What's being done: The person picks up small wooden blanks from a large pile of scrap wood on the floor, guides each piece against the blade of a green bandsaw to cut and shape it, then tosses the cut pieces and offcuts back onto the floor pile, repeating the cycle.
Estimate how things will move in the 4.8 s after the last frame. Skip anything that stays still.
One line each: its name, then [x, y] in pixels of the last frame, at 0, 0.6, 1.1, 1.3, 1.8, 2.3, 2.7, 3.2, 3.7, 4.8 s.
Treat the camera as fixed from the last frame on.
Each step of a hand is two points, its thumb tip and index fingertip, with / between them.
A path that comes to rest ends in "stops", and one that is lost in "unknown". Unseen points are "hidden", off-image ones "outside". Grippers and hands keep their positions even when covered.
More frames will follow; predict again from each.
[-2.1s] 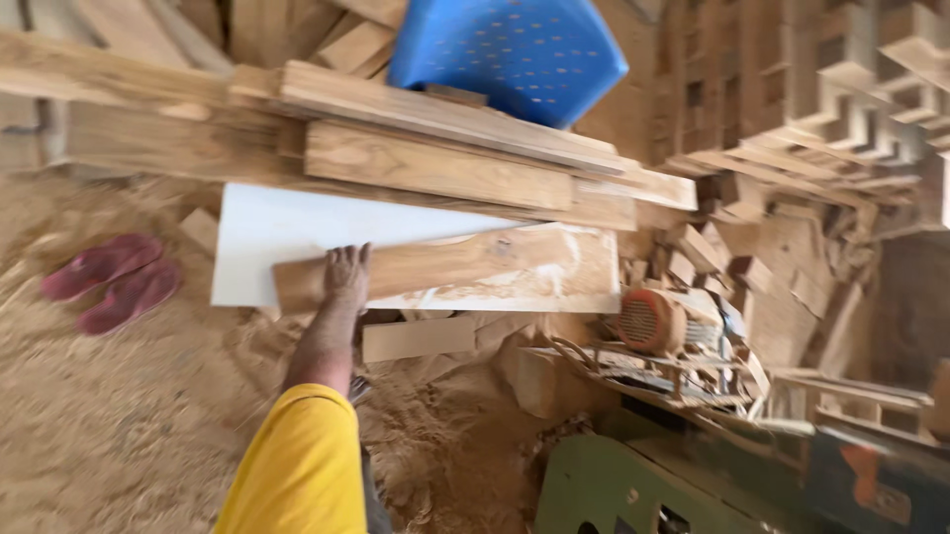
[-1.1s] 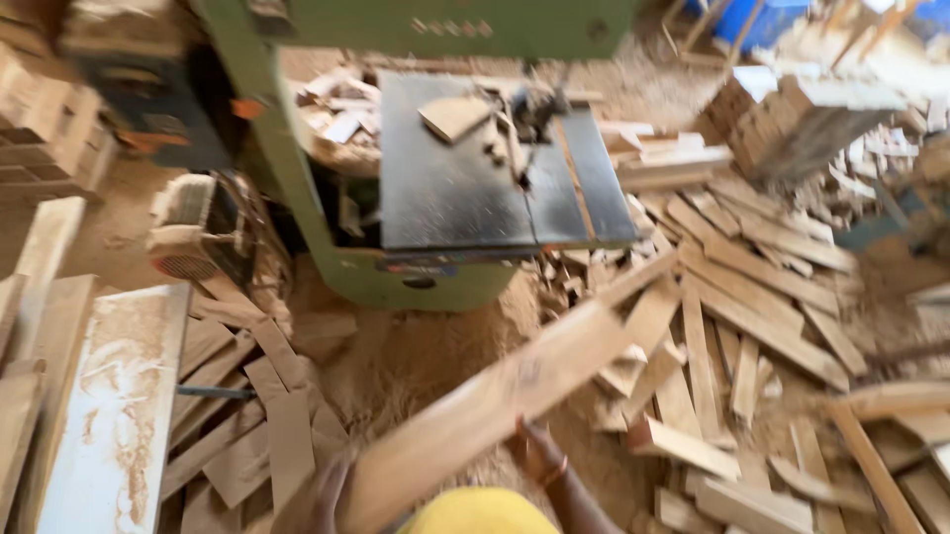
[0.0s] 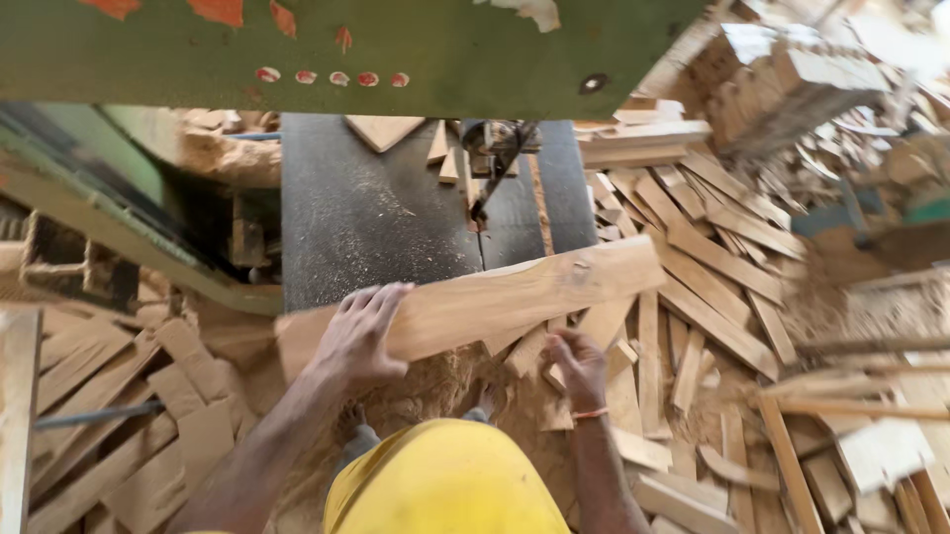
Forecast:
wooden plank being shaped: [475, 307] [508, 246] [505, 229] [503, 219] [504, 187] [597, 260] [566, 262] [538, 262] [513, 259] [480, 262]
short rectangular wooden board: hidden hidden hidden hidden hidden [368, 201] [356, 206] [343, 229] [343, 212] [343, 212]
left hand: [399, 367]/[406, 285] [419, 285]/[405, 219] [416, 268]/[404, 202] [414, 257]/[403, 192] [408, 212]/[388, 157] [387, 233]/[338, 189] [383, 228]/[328, 191] [370, 245]/[312, 211] [470, 349]/[456, 285] [438, 264]/[417, 204]
right hand: [551, 337]/[552, 328] [548, 280]/[552, 214] [543, 265]/[547, 198] [540, 255]/[544, 189] [529, 214]/[540, 157] [547, 253]/[588, 217] [566, 244]/[604, 229] [541, 326]/[532, 330] [541, 303]/[547, 288] [507, 350]/[544, 298]

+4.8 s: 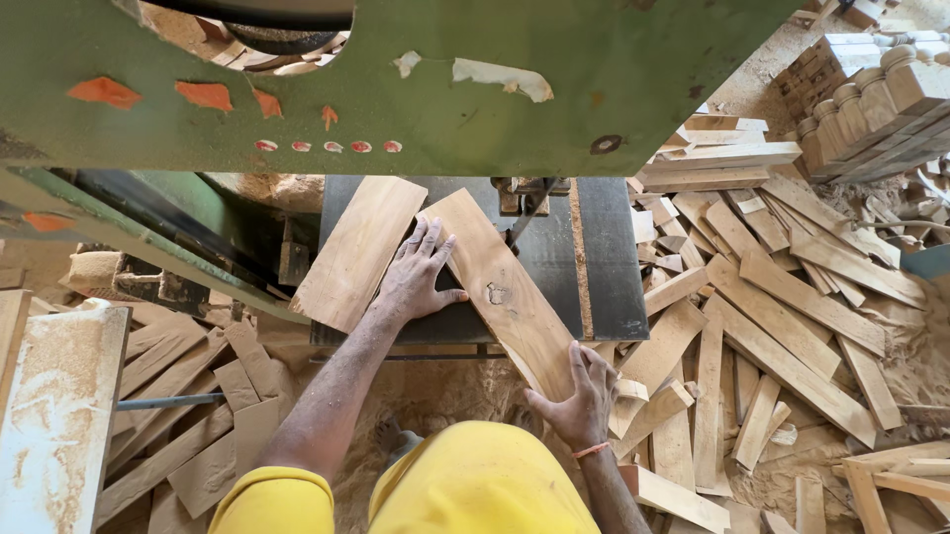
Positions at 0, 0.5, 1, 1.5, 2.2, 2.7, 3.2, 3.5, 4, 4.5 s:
wooden plank being shaped: [509, 300] [508, 295] [506, 293] [505, 293] [506, 282] [507, 274] [508, 271] [507, 264] stops
left hand: [466, 299]/[450, 237] [466, 291]/[447, 230] [461, 288]/[445, 228] [459, 286]/[439, 229] [459, 276]/[435, 223] [459, 270]/[432, 220] [460, 271]/[431, 224] stops
right hand: [531, 395]/[576, 344] [529, 387]/[572, 336] [531, 382]/[571, 330] [528, 375]/[567, 323] [537, 359]/[571, 306] [543, 346]/[572, 292] [546, 341]/[572, 286] [550, 331]/[572, 275] stops

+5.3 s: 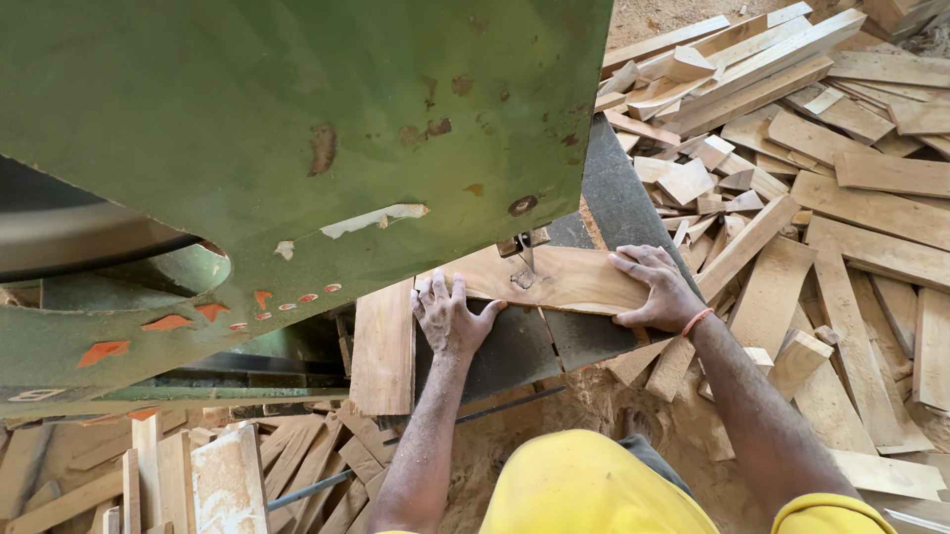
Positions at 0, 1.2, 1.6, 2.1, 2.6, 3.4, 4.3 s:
wooden plank being shaped: [540, 277] [530, 267] [523, 253] [580, 212] [624, 300] [575, 312] [576, 307]
wooden offcut with curved end: hidden hidden hidden [450, 247] [431, 236] hidden hidden
left hand: [503, 304]/[455, 275] [499, 302]/[451, 289] [493, 291]/[447, 286] [469, 270]/[433, 255] [428, 234]/[427, 239] [568, 349]/[538, 318] [567, 340]/[538, 313]
right hand: [620, 321]/[610, 257] [612, 295]/[591, 238] [600, 273]/[573, 218] [595, 250]/[598, 198] [626, 359]/[652, 299] [571, 404]/[602, 326] [572, 388]/[599, 316]

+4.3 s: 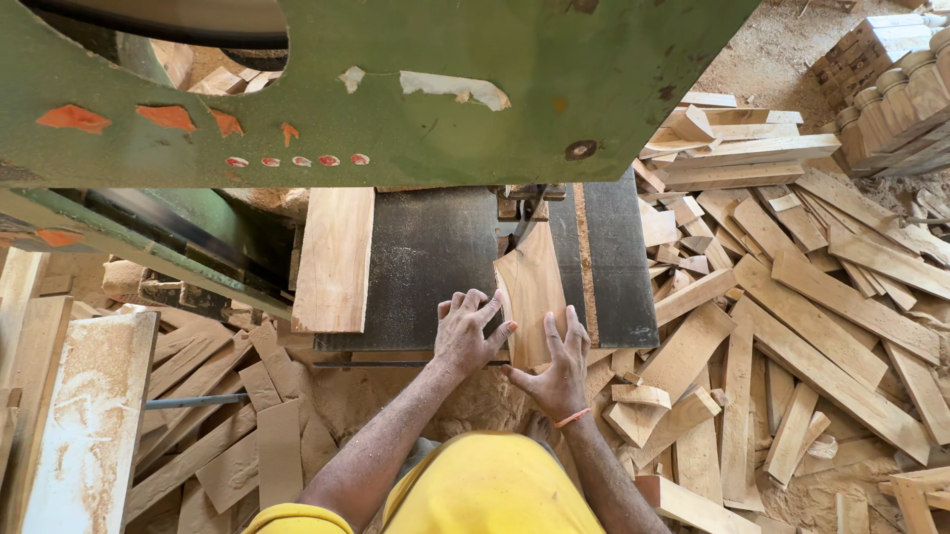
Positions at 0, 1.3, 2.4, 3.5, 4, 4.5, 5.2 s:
wooden plank being shaped: [533, 300] [533, 287] [535, 272] [533, 264] [539, 255] [539, 251] [538, 244]
left hand: [515, 327]/[496, 293] [520, 311]/[499, 279] [527, 295]/[499, 266] [532, 316]/[506, 281] [535, 317]/[523, 286] [535, 315]/[523, 284] [519, 305]/[515, 288]
right hand: [503, 371]/[550, 315] [514, 358]/[551, 294] [528, 338]/[552, 272] [526, 321]/[551, 261] [530, 313]/[552, 251] [530, 302]/[551, 246] [518, 290]/[552, 237]

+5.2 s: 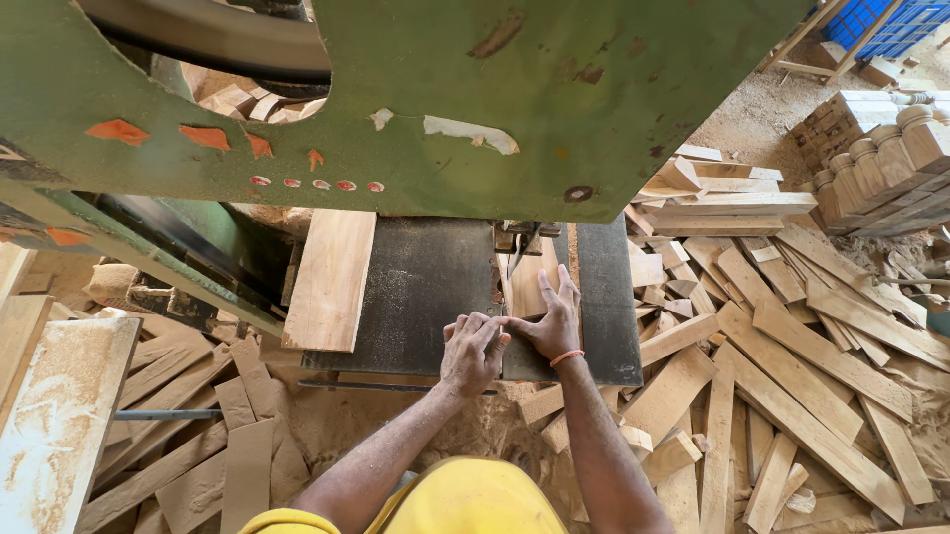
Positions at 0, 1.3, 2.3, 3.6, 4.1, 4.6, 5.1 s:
wooden plank being shaped: [530, 279] [535, 273] [554, 219] [541, 258] stops
left hand: [507, 337]/[505, 320] [476, 344]/[467, 327] [443, 312]/[432, 303] [452, 311]/[435, 304] stops
right hand: [507, 322]/[543, 272] [534, 304]/[548, 268] [544, 254]/[551, 227] [567, 262]/[542, 213] [570, 272]/[545, 226] [573, 279]/[546, 224] [573, 282]/[545, 223]

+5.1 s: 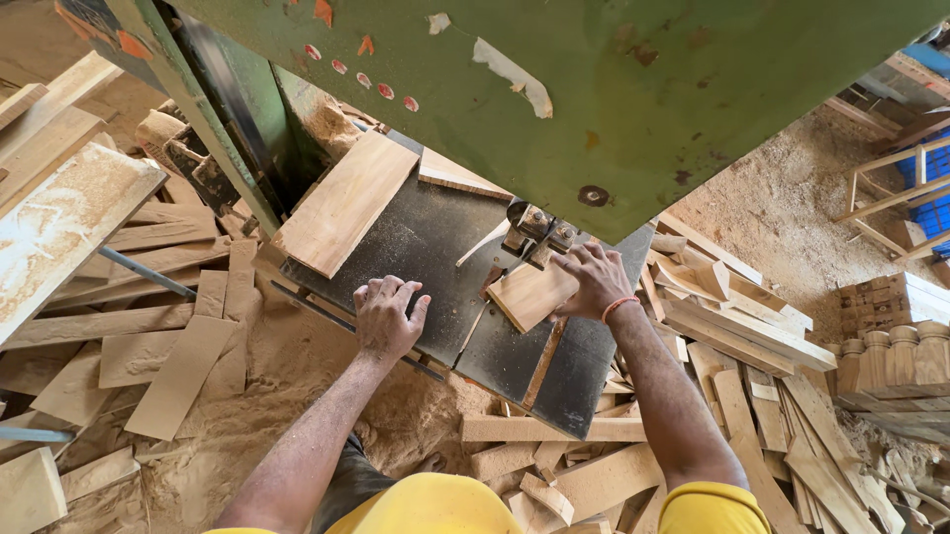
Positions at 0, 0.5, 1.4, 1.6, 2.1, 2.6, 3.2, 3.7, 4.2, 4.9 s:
wooden plank being shaped: [537, 291] [541, 288] [539, 295] [537, 299] [537, 300] [538, 302] [538, 304] [527, 309] [524, 306] [539, 302]
left hand: [426, 297]/[416, 283] [424, 300]/[415, 287] [423, 300]/[414, 288] [423, 300]/[413, 288] [422, 301]/[412, 289] [421, 302]/[412, 290] [419, 302]/[409, 290] [406, 309]/[401, 298] [398, 308]/[391, 296] [415, 301]/[410, 291]
right hand: [555, 322]/[554, 255] [555, 314]/[562, 257] [545, 326]/[555, 261] [541, 329]/[552, 263] [536, 333]/[551, 267] [532, 334]/[555, 272] [526, 338]/[559, 278] [515, 340]/[554, 284] [513, 337]/[552, 279] [531, 330]/[560, 276]

